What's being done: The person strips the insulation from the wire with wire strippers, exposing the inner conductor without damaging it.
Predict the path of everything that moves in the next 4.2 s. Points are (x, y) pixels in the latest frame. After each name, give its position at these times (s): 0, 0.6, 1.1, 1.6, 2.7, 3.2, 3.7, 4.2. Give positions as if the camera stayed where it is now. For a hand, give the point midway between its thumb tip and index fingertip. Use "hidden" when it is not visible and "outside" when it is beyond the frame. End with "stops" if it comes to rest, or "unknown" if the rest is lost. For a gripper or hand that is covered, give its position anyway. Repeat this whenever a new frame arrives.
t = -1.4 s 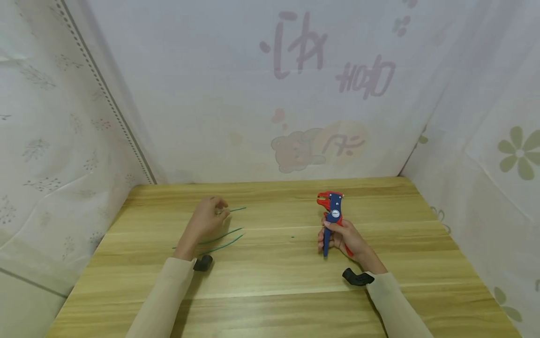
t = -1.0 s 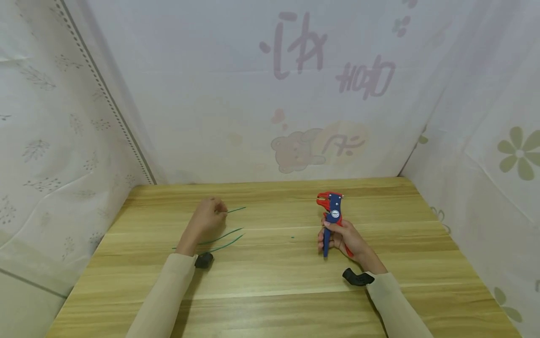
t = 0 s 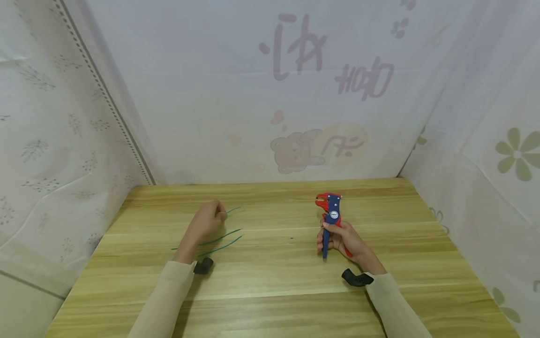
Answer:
red and blue wire stripper: (332, 218) (329, 218) (328, 219) (327, 219) (325, 219) (323, 219) (319, 222) (314, 225)
thin green wire: (227, 212) (230, 216) (238, 217) (246, 216) (254, 214) (259, 214) (265, 213) (268, 216)
left hand: (217, 216) (220, 219) (228, 222) (236, 220) (244, 218) (250, 217) (256, 216) (258, 221)
right hand: (317, 226) (314, 228) (313, 228) (312, 229) (310, 230) (309, 232) (304, 234) (300, 238)

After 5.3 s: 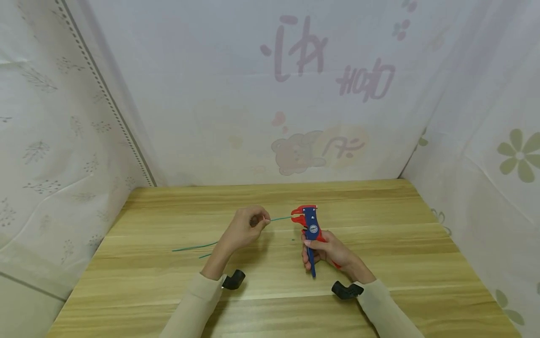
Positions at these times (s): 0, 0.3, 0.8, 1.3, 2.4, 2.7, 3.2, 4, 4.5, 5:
red and blue wire stripper: (312, 230) (312, 231) (311, 231) (312, 231) (312, 230) (313, 229) (319, 225) (322, 224) (325, 223) (327, 223)
thin green wire: (273, 220) (275, 220) (276, 220) (276, 221) (272, 219) (270, 218) (262, 217) (246, 220) (238, 222) (228, 224)
left hand: (263, 224) (264, 225) (266, 225) (267, 225) (262, 224) (261, 223) (253, 222) (238, 225) (229, 226) (218, 228)
right hand: (298, 245) (298, 246) (298, 246) (298, 246) (298, 246) (300, 244) (304, 241) (307, 238) (311, 236) (316, 237)

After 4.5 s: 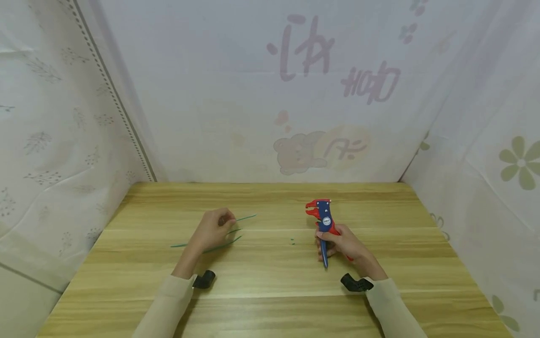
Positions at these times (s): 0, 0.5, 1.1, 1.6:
red and blue wire stripper: (325, 223) (327, 224) (334, 224) (340, 223)
thin green wire: (238, 220) (228, 222) (221, 226) (220, 227)
left hand: (229, 224) (218, 226) (210, 230) (209, 231)
right hand: (311, 236) (315, 237) (324, 234) (333, 234)

